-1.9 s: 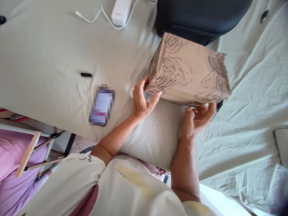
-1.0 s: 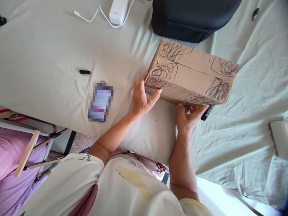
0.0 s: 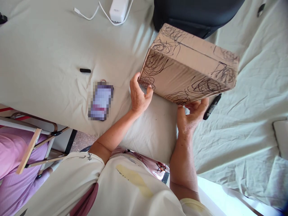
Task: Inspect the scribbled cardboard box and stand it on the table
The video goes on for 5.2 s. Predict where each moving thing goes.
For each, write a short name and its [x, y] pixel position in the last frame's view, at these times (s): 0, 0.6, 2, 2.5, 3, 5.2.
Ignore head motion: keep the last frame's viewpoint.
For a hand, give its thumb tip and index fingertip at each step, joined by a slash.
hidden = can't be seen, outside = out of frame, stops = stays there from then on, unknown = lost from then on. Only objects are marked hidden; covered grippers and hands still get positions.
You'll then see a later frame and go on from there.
scribbled cardboard box: [189, 65] [169, 52] [189, 54] [181, 61] [175, 64] [190, 72]
left hand: [149, 85]/[138, 72] [158, 94]/[149, 68] [163, 100]/[177, 90] [153, 89]/[144, 70] [156, 87]/[133, 65] [158, 95]/[165, 83]

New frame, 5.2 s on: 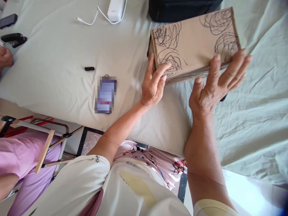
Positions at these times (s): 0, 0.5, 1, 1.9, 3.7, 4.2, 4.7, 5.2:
scribbled cardboard box: [194, 46] [194, 49] [209, 48] [198, 56] [190, 43] [190, 44] [197, 44] [178, 51]
left hand: [162, 77]/[168, 65] [160, 70]/[154, 53] [163, 70]/[147, 46] [175, 73]/[183, 58] [154, 71]/[142, 58] [153, 71]/[143, 59] [154, 68]/[140, 49] [163, 70]/[158, 51]

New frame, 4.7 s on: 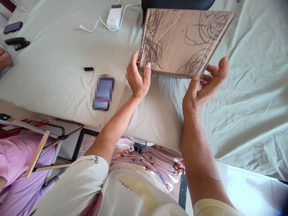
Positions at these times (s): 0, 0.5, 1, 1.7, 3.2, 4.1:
scribbled cardboard box: [184, 43] [169, 52] [174, 48] [180, 45] [191, 35] [174, 49]
left hand: [149, 64]/[136, 50] [157, 69]/[152, 52] [168, 75]/[169, 66] [154, 71]/[160, 57] [145, 66]/[152, 62] [147, 62]/[142, 58]
right hand: [194, 79]/[223, 57] [181, 85]/[184, 73] [186, 78]/[189, 64] [195, 74]/[200, 64] [188, 75]/[208, 57] [178, 80]/[174, 84]

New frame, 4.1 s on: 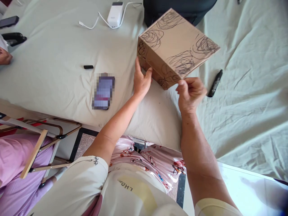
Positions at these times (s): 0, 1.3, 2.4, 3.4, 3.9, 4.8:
scribbled cardboard box: [176, 48] [180, 44] [176, 38] [185, 38] [185, 42] [192, 38]
left hand: [149, 62]/[143, 57] [154, 64]/[163, 57] [137, 60]/[142, 53] [152, 62]/[149, 66] [175, 72]/[146, 53] [161, 60]/[151, 51]
right hand: [180, 80]/[176, 84] [179, 81]/[202, 55] [179, 79]/[200, 58] [164, 87]/[173, 74] [166, 86]/[167, 79] [204, 75]/[206, 71]

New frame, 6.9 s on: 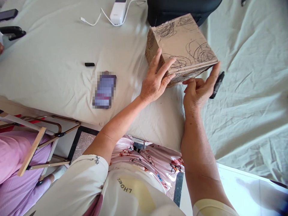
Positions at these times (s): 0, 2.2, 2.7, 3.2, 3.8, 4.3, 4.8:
scribbled cardboard box: [181, 49] [185, 39] [186, 38] [185, 38] [196, 41] [184, 50] [182, 49]
right hand: [190, 78]/[215, 60] [169, 82]/[180, 67] [169, 84]/[179, 68] [167, 86]/[172, 73] [204, 74]/[222, 60] [210, 73]/[207, 80] [168, 88]/[166, 89]

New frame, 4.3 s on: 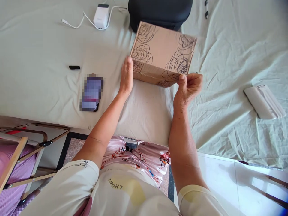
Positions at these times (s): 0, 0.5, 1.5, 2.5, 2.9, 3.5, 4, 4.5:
scribbled cardboard box: [162, 54] [159, 53] [160, 55] [174, 47] [168, 47] [169, 46] [168, 46] [173, 49]
left hand: [128, 55]/[131, 53] [151, 71]/[153, 58] [151, 72]/[153, 63] [135, 68]/[144, 62] [134, 65]/[142, 70] unknown
right hand: [184, 74]/[184, 80] [150, 87]/[150, 89] unknown

